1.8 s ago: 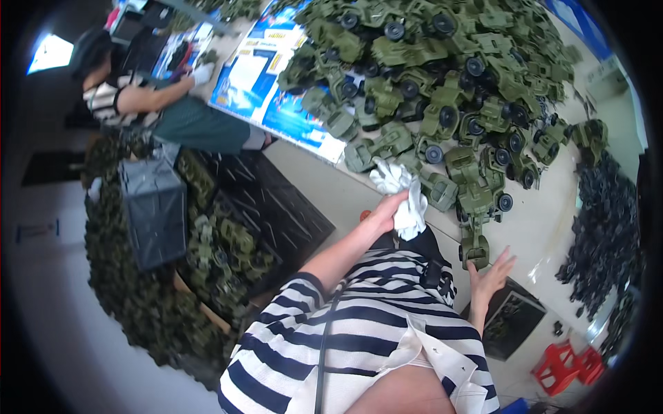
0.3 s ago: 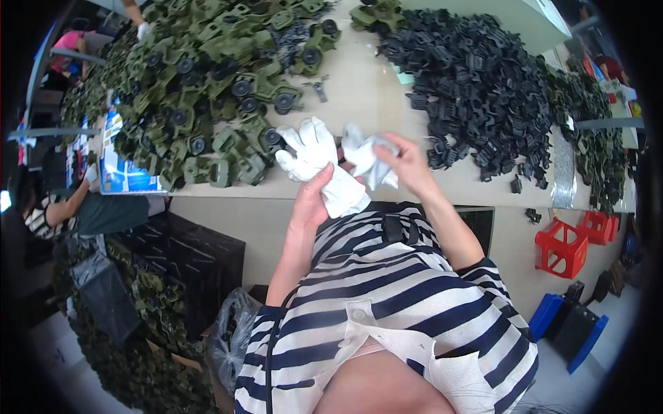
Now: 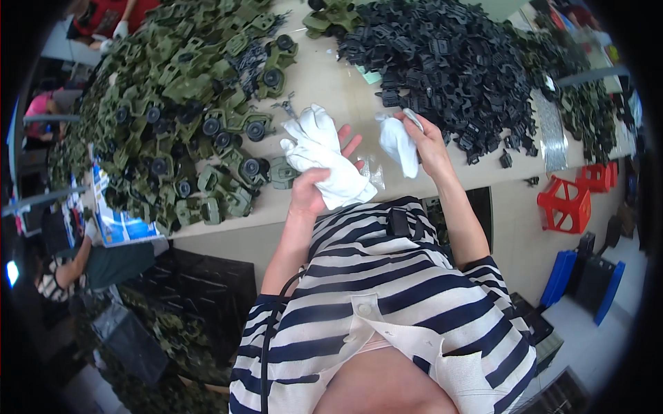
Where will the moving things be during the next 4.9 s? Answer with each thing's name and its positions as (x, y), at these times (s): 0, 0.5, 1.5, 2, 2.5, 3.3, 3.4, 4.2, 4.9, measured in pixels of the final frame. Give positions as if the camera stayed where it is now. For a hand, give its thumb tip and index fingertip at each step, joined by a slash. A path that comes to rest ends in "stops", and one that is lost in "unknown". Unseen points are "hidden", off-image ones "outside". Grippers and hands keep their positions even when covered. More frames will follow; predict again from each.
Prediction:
greyish stained white glove: (399, 143) (356, 127) stops
clean white glove: (326, 159) (364, 143) (380, 154) (398, 147) (424, 146) (397, 158) (395, 157) (412, 157) (468, 159)
white work glove: (324, 157) (366, 145) (375, 156) (387, 150) (412, 143) (374, 145) (374, 143) (354, 134) (311, 118)
left hand: (323, 169)/(333, 122) (332, 121)/(358, 138) (370, 150)/(371, 143) (386, 152)/(383, 142) (388, 157)/(408, 161) (342, 111)/(361, 105) (338, 108)/(354, 103) (312, 102)/(318, 98) (302, 98)/(280, 90)
right hand: (400, 121)/(391, 117) (373, 138)/(372, 129) (392, 146)/(391, 131) (410, 165)/(412, 151) (445, 165)/(433, 152) (436, 194)/(432, 189) (433, 196)/(432, 187) (439, 170)/(436, 166) (493, 159)/(484, 142)

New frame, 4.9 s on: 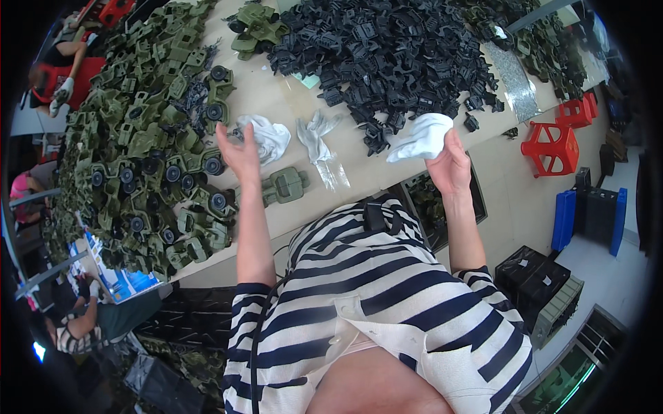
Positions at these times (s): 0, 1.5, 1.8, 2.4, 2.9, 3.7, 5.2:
clean white glove: (423, 139) (379, 134) (377, 130) (358, 128) (349, 124) (285, 148) (285, 161)
left hand: (247, 125)/(226, 122) (389, 165)/(390, 159) (373, 156)/(371, 148) (360, 153)/(362, 147) (358, 149)/(350, 142) (305, 153)/(304, 154) (275, 175)/(256, 173)
right hand: (448, 132)/(436, 116) (374, 125)/(359, 123) (385, 114)/(359, 112) (356, 139)/(350, 128) (368, 116)/(347, 111) (312, 123)/(303, 128) (275, 120)/(245, 141)

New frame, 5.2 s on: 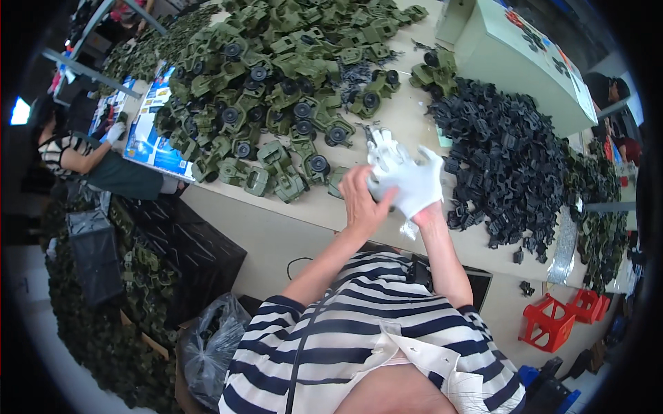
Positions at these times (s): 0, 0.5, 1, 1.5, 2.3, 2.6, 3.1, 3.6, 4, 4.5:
clean white glove: (407, 180) (422, 178) (439, 169) (433, 181) (437, 177) (447, 166) hidden hidden hidden hidden
left hand: (390, 184)/(379, 170) (416, 221)/(417, 219) (419, 221)/(420, 218) (397, 138)/(397, 142) (442, 222)/(442, 221) (421, 199)/(427, 203) (421, 227)/(419, 239) (400, 231)/(398, 240) (408, 214)/(412, 212) (404, 168)/(416, 167)
right hand: (424, 148)/(392, 142) (422, 136)/(404, 136) (458, 135)/(433, 130) (450, 157)/(428, 142) (427, 151)/(430, 136) (483, 142)/(442, 122) (384, 220)/(356, 231) (417, 196)/(418, 203) (425, 192)/(424, 192) (422, 216)/(423, 215)

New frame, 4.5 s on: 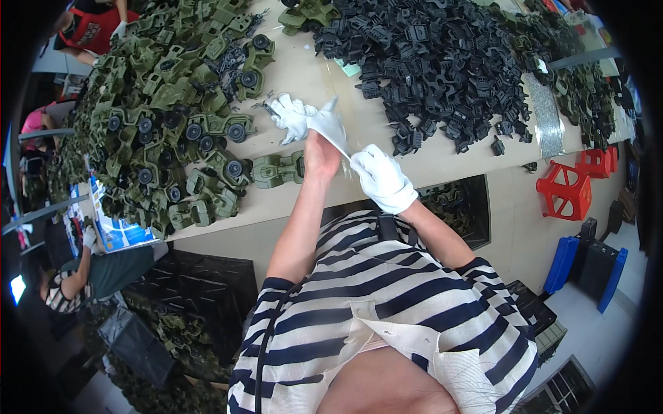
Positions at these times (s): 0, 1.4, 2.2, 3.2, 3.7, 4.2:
greyish stained white glove: (327, 126) (302, 133) (299, 121) hidden hidden hidden
white work glove: (291, 117) (291, 117) (291, 117) (291, 117) (290, 113) (332, 140)
left hand: (318, 121)/(332, 113) (284, 103)/(311, 82) (273, 100)/(291, 90) (306, 181)/(324, 148) (257, 167)/(268, 177) (300, 122)/(295, 117)
right hand: (356, 164)/(357, 162) (346, 109)/(356, 97) (299, 181)/(299, 176) (301, 209)/(296, 212) (301, 117)/(301, 112) (340, 119)/(324, 115)

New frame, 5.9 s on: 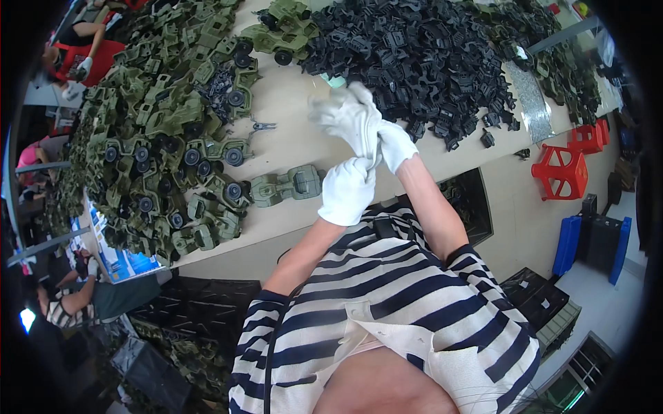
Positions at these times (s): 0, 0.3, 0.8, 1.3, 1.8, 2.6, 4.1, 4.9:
white work glove: (350, 120) (349, 110) (351, 136) (343, 154) (317, 141) (329, 142) (395, 145) (365, 151)
left hand: (370, 167)/(368, 164) (372, 161)/(369, 158) (351, 137)/(345, 132) (328, 129)/(332, 128) (362, 147)/(359, 129) (335, 134)/(327, 123) (379, 130)/(385, 130) (346, 130)/(340, 124)
right hand: (362, 125)/(354, 129) (352, 121)/(348, 125) (354, 138)/(352, 137) (345, 139)/(345, 135) (329, 125)/(314, 128) (337, 123)/(329, 124) (407, 156)/(393, 158) (387, 144)/(390, 142)

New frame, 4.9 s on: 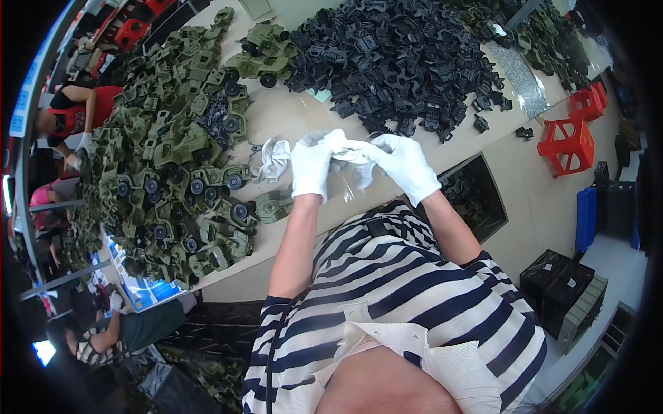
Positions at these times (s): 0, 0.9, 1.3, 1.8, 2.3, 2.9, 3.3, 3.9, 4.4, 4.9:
white work glove: (350, 155) (348, 124) (346, 129) (340, 153) (358, 160) (340, 125) (353, 121) (345, 142) (347, 137) (347, 121)
left hand: (331, 139)/(326, 134) (370, 160)/(369, 152) (353, 154)/(356, 146) (325, 147)/(315, 140) (305, 120)/(313, 133) (354, 157)/(351, 146) (356, 174)/(358, 168) (293, 119)/(300, 125) (305, 120)/(310, 124) (358, 150)/(345, 144)
right hand: (370, 145)/(374, 143) (358, 111)/(346, 110) (339, 127)/(336, 129) (355, 112)/(321, 137) (365, 132)/(349, 142) (362, 91)/(316, 106) (368, 80)/(317, 90) (364, 106)/(318, 122) (353, 106)/(312, 95) (367, 97)/(327, 89)

